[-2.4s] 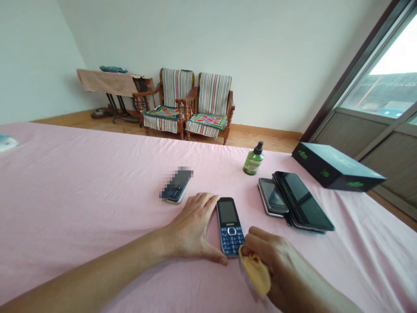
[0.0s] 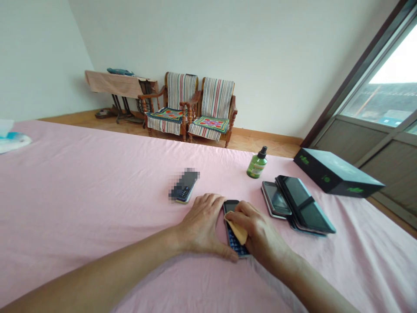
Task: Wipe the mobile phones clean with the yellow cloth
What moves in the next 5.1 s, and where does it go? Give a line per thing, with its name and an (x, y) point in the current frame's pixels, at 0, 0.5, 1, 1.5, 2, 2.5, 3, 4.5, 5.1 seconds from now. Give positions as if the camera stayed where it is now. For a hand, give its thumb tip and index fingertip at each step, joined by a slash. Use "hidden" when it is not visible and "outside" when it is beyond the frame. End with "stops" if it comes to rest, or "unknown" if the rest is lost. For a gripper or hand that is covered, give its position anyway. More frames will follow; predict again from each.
yellow cloth: (238, 231) (232, 223) (256, 236) (263, 253) (259, 237) (257, 239) (251, 240) (251, 238) (254, 236)
right hand: (238, 225)/(224, 224) (233, 218)/(227, 224) (249, 232)/(236, 231) (252, 247)/(247, 255) (253, 234)/(245, 238) (251, 238)/(241, 240) (245, 238)/(235, 238) (251, 240)/(240, 240) (250, 236)/(242, 240)

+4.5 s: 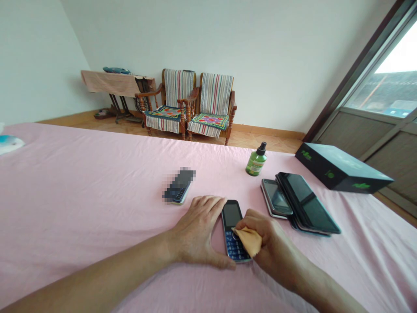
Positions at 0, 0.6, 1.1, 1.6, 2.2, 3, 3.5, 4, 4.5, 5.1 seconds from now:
yellow cloth: (250, 241) (253, 239) (249, 242) (249, 241) (260, 237) (259, 247) (260, 249) (262, 253) (260, 245) (251, 259)
right hand: (250, 243)/(238, 244) (249, 239)/(240, 244) (248, 241)/(238, 243) (247, 241)/(237, 242) (254, 236)/(248, 243) (254, 240)/(245, 250) (253, 236)/(247, 250) (256, 242)/(246, 255) (256, 238)/(243, 248) (246, 255)/(233, 261)

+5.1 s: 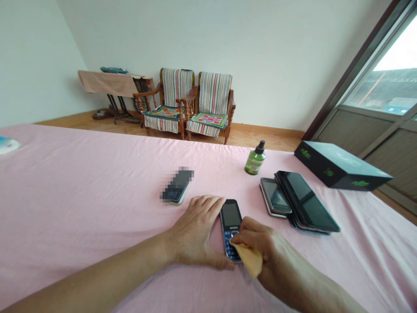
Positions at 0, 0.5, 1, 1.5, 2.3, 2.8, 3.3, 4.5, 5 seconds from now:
yellow cloth: (250, 259) (253, 255) (256, 252) (247, 244) (251, 252) (247, 245) (242, 247) (260, 270) (268, 265)
right hand: (244, 254)/(232, 261) (247, 251)/(236, 259) (249, 246)/(243, 258) (246, 242)/(230, 243) (246, 244)/(245, 258) (247, 245)/(231, 239) (242, 248)/(224, 241) (253, 270)/(240, 285) (262, 262)/(258, 279)

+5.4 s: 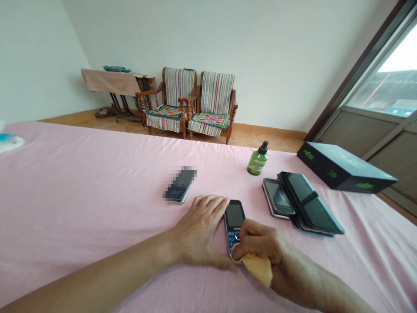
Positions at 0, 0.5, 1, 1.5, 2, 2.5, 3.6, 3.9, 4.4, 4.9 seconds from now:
yellow cloth: (258, 268) (263, 242) (270, 254) (270, 250) (269, 254) (264, 251) (251, 268) (240, 259) (259, 231) (262, 236)
blue keypad phone: (236, 230) (238, 232) (239, 231) (239, 232) (239, 231) (239, 231) (236, 226) (235, 219) (239, 231) (238, 232)
right hand: (249, 263)/(235, 273) (256, 240)/(244, 242) (264, 250)/(255, 252) (261, 246)/(253, 250) (261, 253)/(252, 255) (257, 247)/(244, 250) (244, 260)/(232, 265) (236, 252)/(227, 250) (261, 229)/(247, 224) (248, 225)/(243, 228)

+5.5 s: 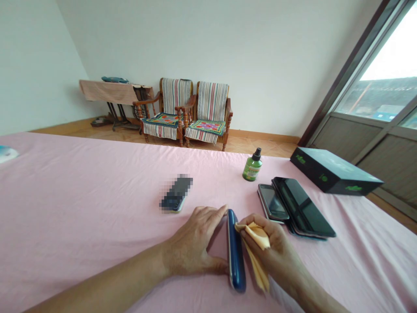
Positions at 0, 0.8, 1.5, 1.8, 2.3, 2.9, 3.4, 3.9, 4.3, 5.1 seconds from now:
yellow cloth: (257, 245) (253, 245) (259, 233) (270, 224) (250, 225) (225, 251) (246, 233) (260, 220) (221, 240) (255, 220)
blue keypad phone: (235, 249) (235, 242) (232, 213) (236, 219) (230, 222) (240, 216) (233, 222) (234, 219) (249, 214) (233, 219)
left hand: (236, 275)/(233, 208) (250, 298)/(235, 238) (217, 224)/(220, 223) (218, 227)/(222, 227) (220, 227)/(223, 225) (221, 233)/(227, 228) (221, 233)/(225, 231) (218, 227)/(223, 224) (221, 228)/(220, 227) (218, 227)/(220, 225)
right hand: (236, 230)/(237, 235) (236, 230)/(238, 231) (248, 220)/(246, 221) (265, 215)/(257, 210) (252, 227)/(239, 213) (227, 246)/(209, 233) (252, 237)/(233, 215) (268, 227)/(251, 206) (238, 243)/(212, 224) (263, 225)/(246, 204)

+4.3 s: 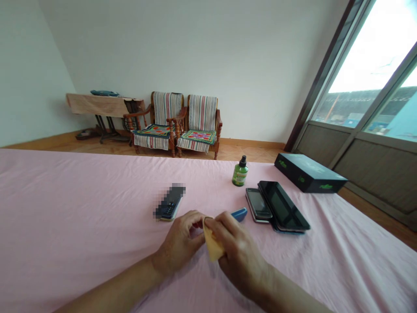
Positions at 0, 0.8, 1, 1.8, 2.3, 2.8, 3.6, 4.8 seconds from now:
yellow cloth: (212, 242) (244, 221) (244, 221) (245, 228) (215, 251) (245, 224) (247, 232) (244, 234)
blue keypad phone: (237, 216) (223, 222) (223, 223) (223, 225) (237, 224) (223, 225) (222, 220) (220, 218)
left hand: (213, 231)/(212, 231) (210, 231)/(212, 229) (212, 231)/(213, 228) (211, 228)/(211, 227) (215, 232)/(214, 234) (212, 231)/(211, 231) (205, 224)/(208, 221) (205, 221)/(206, 218)
right hand: (228, 243)/(204, 227) (251, 226)/(236, 208) (249, 226)/(235, 209) (251, 234)/(233, 210) (233, 261)/(207, 228) (252, 230)/(237, 213) (247, 225)/(245, 234) (240, 227)/(244, 235)

